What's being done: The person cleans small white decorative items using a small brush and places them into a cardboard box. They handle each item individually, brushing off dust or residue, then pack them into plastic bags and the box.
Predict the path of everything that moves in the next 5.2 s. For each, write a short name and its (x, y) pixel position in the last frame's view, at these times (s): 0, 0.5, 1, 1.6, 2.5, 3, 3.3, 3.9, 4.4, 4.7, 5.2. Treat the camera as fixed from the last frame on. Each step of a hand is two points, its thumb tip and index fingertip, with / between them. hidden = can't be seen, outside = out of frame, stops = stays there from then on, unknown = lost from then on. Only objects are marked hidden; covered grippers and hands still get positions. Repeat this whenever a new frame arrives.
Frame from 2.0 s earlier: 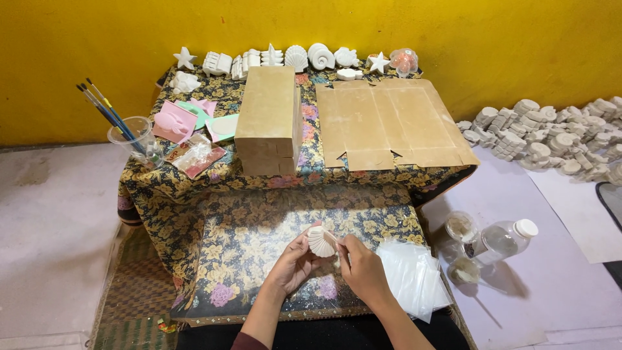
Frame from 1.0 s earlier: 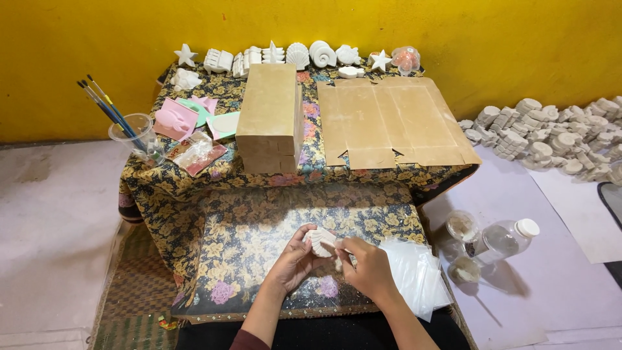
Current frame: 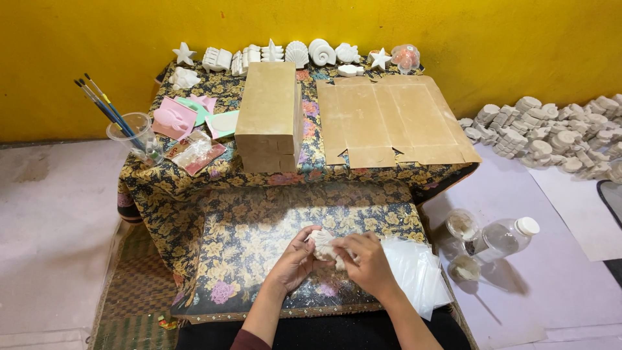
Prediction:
left hand: (315, 241)/(322, 229) (318, 243)/(326, 230) (315, 241)/(325, 227) (319, 243)/(327, 228) (324, 248)/(336, 232) (308, 234)/(321, 224) (308, 233)/(322, 231) (311, 235)/(323, 233) (312, 236)/(325, 228) (310, 231)/(328, 232) (311, 233)/(328, 234)
right hand: (338, 251)/(332, 241) (339, 250)/(332, 242) (346, 244)/(341, 239) (341, 249)/(336, 238) (337, 250)/(335, 239) (343, 251)/(346, 242) (339, 254)/(341, 247) (338, 260)/(340, 255) (346, 245)/(344, 236) (342, 254)/(340, 251) (344, 254)/(342, 253)

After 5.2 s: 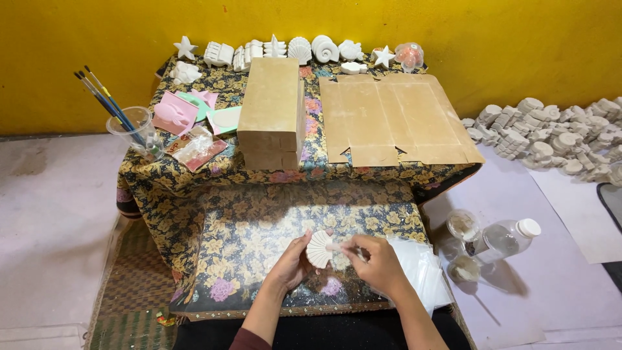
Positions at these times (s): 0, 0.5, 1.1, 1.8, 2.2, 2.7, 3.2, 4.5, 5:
white plaster scallop shell: (320, 249) (322, 238) (322, 236) (321, 236) (322, 237) (321, 235) (323, 237) stops
left hand: (311, 231)/(329, 233) (315, 237)/(320, 224) (318, 241)/(322, 221) (319, 242)/(322, 221) (320, 244)/(321, 224) (318, 242)/(321, 222) (318, 243)/(323, 224) (321, 245)/(323, 223) (322, 247)/(327, 227)
right hand: (345, 254)/(343, 252) (345, 251)/(348, 248) (344, 245)/(341, 235) (343, 246)/(342, 236) (341, 246)/(340, 237) (353, 249)/(346, 240) (343, 247)/(340, 239) (339, 257)/(336, 251) (344, 244)/(343, 237)

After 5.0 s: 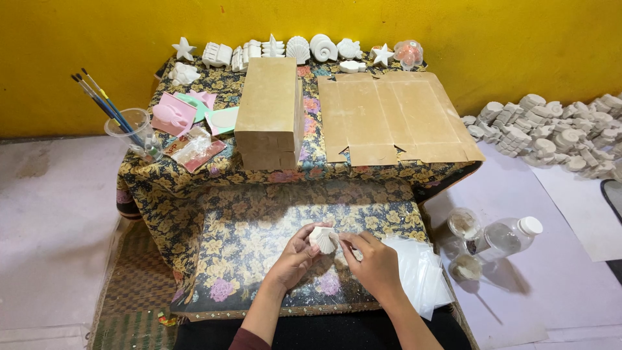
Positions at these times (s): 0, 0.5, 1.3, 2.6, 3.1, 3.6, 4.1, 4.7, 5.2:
small white-handled brush tool: (348, 247) (351, 250) (347, 257) (344, 258) (333, 266) (336, 260) (343, 251) stops
left hand: (321, 247)/(326, 226) (320, 245)/(325, 224) (312, 237)/(320, 221) (317, 243)/(319, 221) (310, 236)/(319, 220) (312, 239)/(319, 221) stops
right hand: (343, 244)/(342, 236) (346, 251)/(343, 246) (341, 258)/(337, 256) (338, 260)/(333, 257) (324, 275)/(315, 257) (331, 268)/(326, 260) (341, 261)/(329, 230) (339, 247)/(337, 238) (337, 246)/(333, 237)

